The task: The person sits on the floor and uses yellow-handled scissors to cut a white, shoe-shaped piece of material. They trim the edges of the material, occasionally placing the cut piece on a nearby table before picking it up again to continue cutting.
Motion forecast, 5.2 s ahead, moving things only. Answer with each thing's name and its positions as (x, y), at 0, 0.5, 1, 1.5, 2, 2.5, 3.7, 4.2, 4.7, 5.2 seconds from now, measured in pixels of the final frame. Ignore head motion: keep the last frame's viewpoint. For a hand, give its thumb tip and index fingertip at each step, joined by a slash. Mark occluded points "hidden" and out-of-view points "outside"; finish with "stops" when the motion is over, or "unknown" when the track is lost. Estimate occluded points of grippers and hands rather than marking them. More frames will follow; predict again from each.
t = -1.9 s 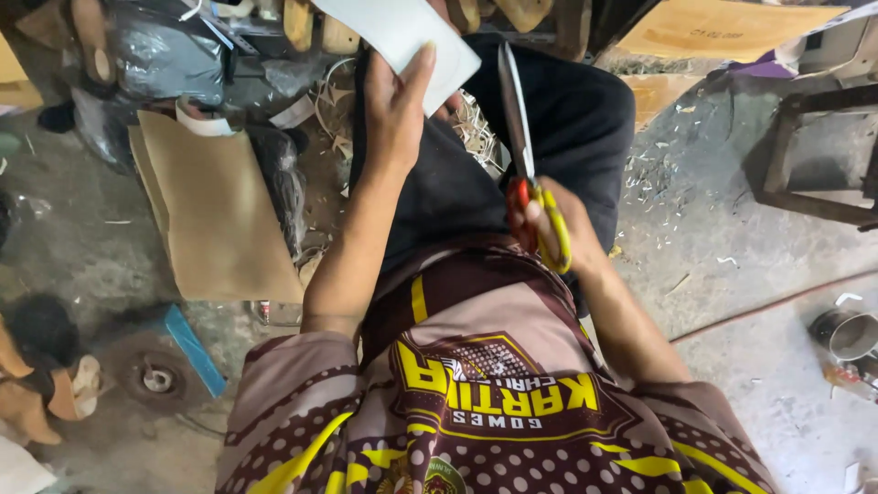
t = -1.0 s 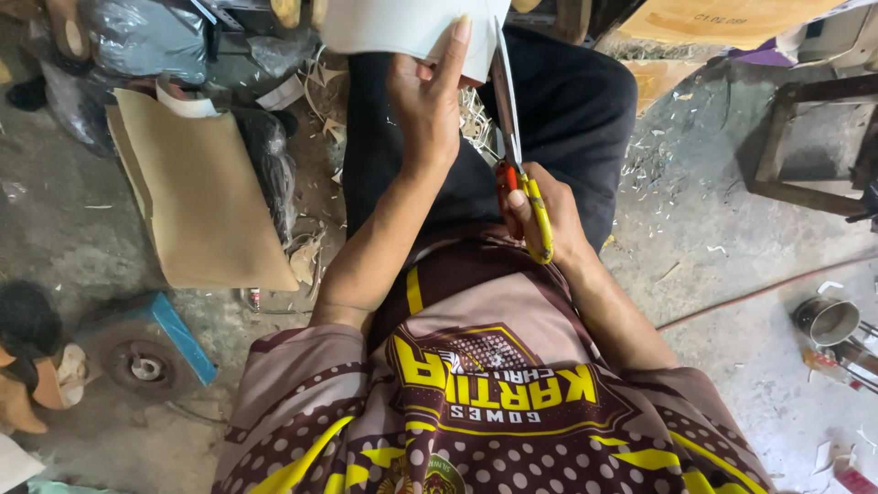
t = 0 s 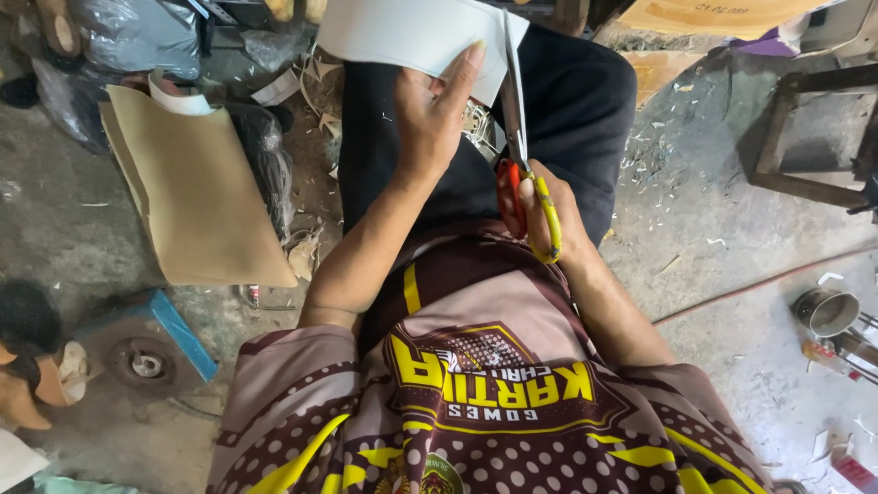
scissors with yellow and red handles: (521, 158) (527, 155) (522, 160) (523, 165) (519, 172) (521, 177) (521, 175) (520, 176) stops
white shoe-shaped sheet: (418, 34) (428, 38) (425, 36) (425, 36) (428, 41) (436, 47) (446, 51) (448, 54) (447, 59) (456, 67)
left hand: (481, 58)/(475, 36) (490, 67)/(481, 46) (472, 58)/(473, 44) (468, 58)/(470, 53) (461, 69)/(460, 70) (467, 85)/(459, 98) (454, 70)/(452, 70) (458, 82)/(452, 91) (439, 53)/(442, 55) (449, 68)/(450, 80)
right hand: (524, 179)/(505, 191) (531, 178)/(510, 195) (527, 186)/(503, 196) (529, 188)/(515, 208) (523, 199)/(513, 214) (523, 205)/(518, 215) (522, 204)/(515, 213) (516, 203)/(514, 214) stops

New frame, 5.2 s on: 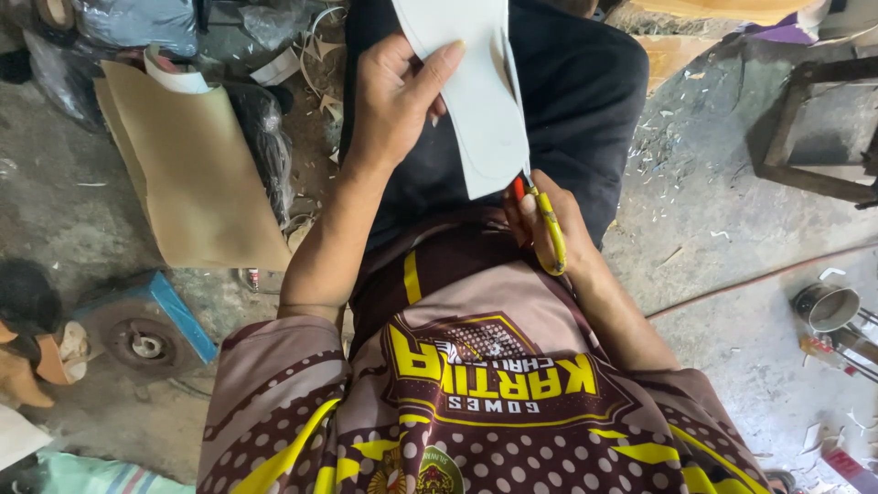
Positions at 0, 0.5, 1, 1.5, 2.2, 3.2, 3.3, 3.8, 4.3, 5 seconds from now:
scissors with yellow and red handles: (528, 170) (535, 169) (537, 171) (545, 171) (543, 168) (543, 168) (543, 168) (576, 133) (556, 149) (544, 155)
white shoe-shaped sheet: (464, 48) (469, 56) (469, 56) (470, 61) (468, 62) (465, 63) (466, 63) (474, 85) (491, 74) (489, 85)
left hand: (456, 48)/(457, 62) (469, 68)/(463, 89) (459, 56)/(456, 73) (471, 59)/(462, 84) (478, 78)/(471, 103) (475, 84)/(464, 111) (476, 86)/(465, 110) (479, 98)/(468, 115) (480, 43)/(481, 39) (474, 41)/(475, 36)
right hand: (523, 194)/(515, 209) (525, 187)/(521, 209) (527, 188)/(524, 213) (534, 185)/(529, 220) (530, 183)/(524, 221) (531, 185)/(536, 222) (532, 184)/(537, 219) (547, 160)/(548, 167) (535, 180)/(531, 176) (538, 176)/(540, 209)

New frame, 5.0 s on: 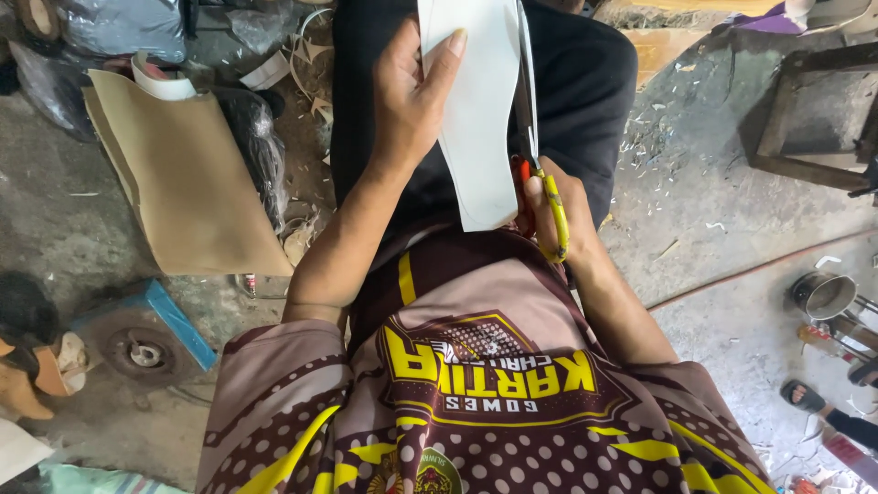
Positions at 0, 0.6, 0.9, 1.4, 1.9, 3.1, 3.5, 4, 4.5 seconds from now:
scissors with yellow and red handles: (534, 154) (536, 151) (537, 150) (539, 151) (540, 150) (540, 156) (569, 135) (544, 142) (545, 146)
white shoe-shaped sheet: (476, 85) (476, 99) (468, 107) (466, 112) (475, 102) (446, 125) (463, 89) (448, 75) (431, 83)
left hand: (459, 41)/(460, 36) (467, 56)/(473, 45) (466, 61)/(468, 59) (468, 56)/(463, 59) (481, 47)/(453, 78) (472, 58)/(422, 76) (455, 98)/(458, 69) (505, 78)/(516, 60) (494, 85)/(496, 63)
right hand: (528, 175)/(533, 207) (533, 168)/(518, 188) (534, 173)/(520, 185) (535, 171)/(520, 189) (542, 171)/(528, 194) (541, 179)/(531, 194) (569, 146)/(539, 170) (545, 164)/(518, 178) (546, 168)/(520, 183)

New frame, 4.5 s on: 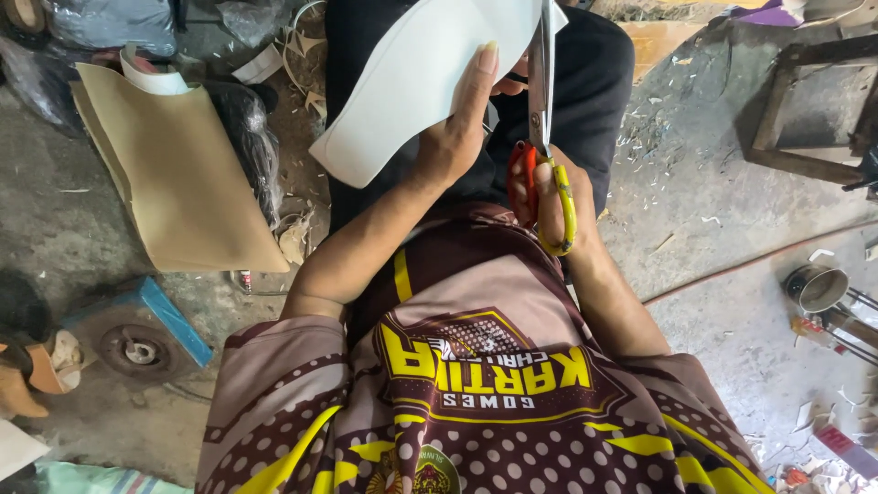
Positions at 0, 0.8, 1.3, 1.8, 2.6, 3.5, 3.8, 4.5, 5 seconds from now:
scissors with yellow and red handles: (540, 140) (544, 149) (545, 149) (539, 151) (543, 164) stops
white shoe-shaped sheet: (425, 75) (391, 61) (380, 54) (391, 47) (391, 33) (413, 33) (410, 37) (428, 44) (431, 50)
left hand: (490, 78)/(492, 55) (466, 86)/(495, 67) (452, 86)/(472, 72) (477, 64)/(491, 75) (471, 75)/(471, 101) (424, 34)/(425, 3) (422, 31)/(423, 43) (444, 50)/(450, 31) (447, 61)/(453, 43)
right hand: (542, 162)/(516, 178) (546, 173)/(527, 183) (549, 180)/(531, 188) (545, 180)/(525, 195) (545, 190)/(531, 200) (539, 192)/(537, 206) (537, 193)/(530, 203) (539, 192)/(528, 199) (539, 200)/(537, 203)

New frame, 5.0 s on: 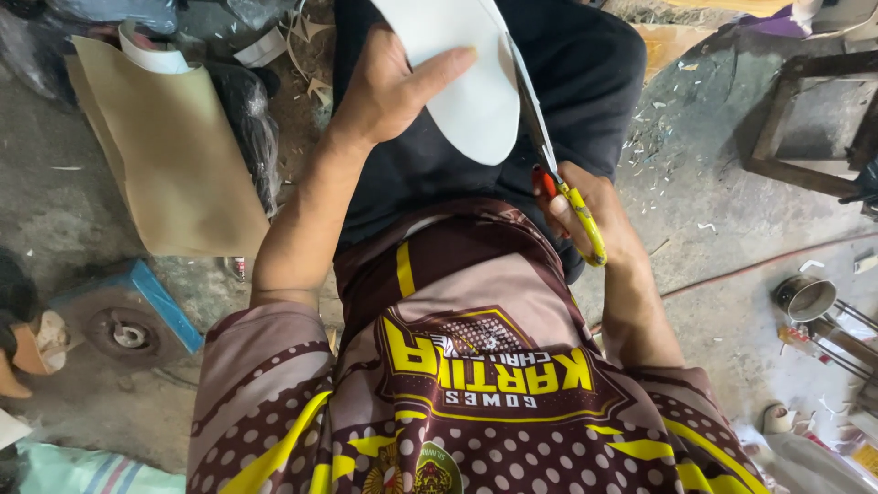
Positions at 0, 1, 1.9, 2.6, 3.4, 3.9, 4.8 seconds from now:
white shoe-shaped sheet: (450, 41) (456, 57) (469, 68) (483, 82) (492, 96) (500, 106) (497, 104)
left hand: (466, 53)/(472, 35) (474, 78)/(478, 71) (479, 46)/(434, 79) (489, 70)/(485, 77) (492, 48)/(466, 79) (503, 72)/(485, 92) (496, 36)/(494, 39)
right hand: (549, 200)/(545, 203) (542, 193)/(543, 204) (538, 187)/(531, 201) (537, 180)/(543, 207) stops

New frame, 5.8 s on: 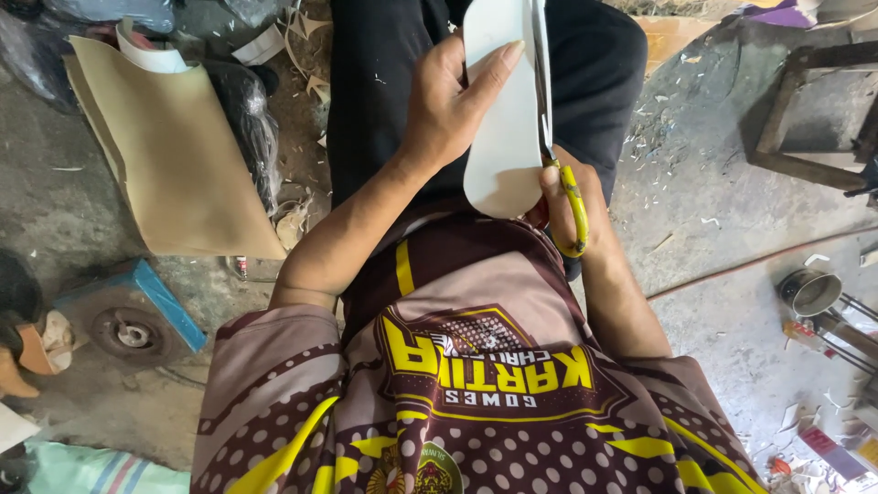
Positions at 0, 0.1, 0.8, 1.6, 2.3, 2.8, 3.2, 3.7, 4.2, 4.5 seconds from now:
scissors with yellow and red handles: (547, 147) (545, 147) (544, 148) (549, 149) (563, 133) (554, 138) (547, 137) (547, 138) stops
white shoe-shaped sheet: (505, 104) (500, 104) (482, 107) (452, 123) (469, 48) (452, 63) (429, 71) (413, 65) (398, 51) (392, 43)
left hand: (515, 53)/(485, 84) (509, 51)/(495, 74) (504, 46)/(511, 41) (502, 76)/(486, 88) (474, 77)/(468, 108) (500, 34)/(496, 82) (515, 61)/(519, 30) (490, 53)/(508, 31) (497, 54)/(509, 40) (489, 57)/(505, 45)
right hand: (547, 169)/(541, 198) (546, 168)/(543, 201) (551, 172)/(527, 183) (552, 181)/(540, 189) (563, 158)/(540, 170) (557, 160)/(531, 176) (551, 161)/(520, 171) (548, 161)/(525, 176) (548, 163)/(530, 180) (547, 165)/(534, 184)

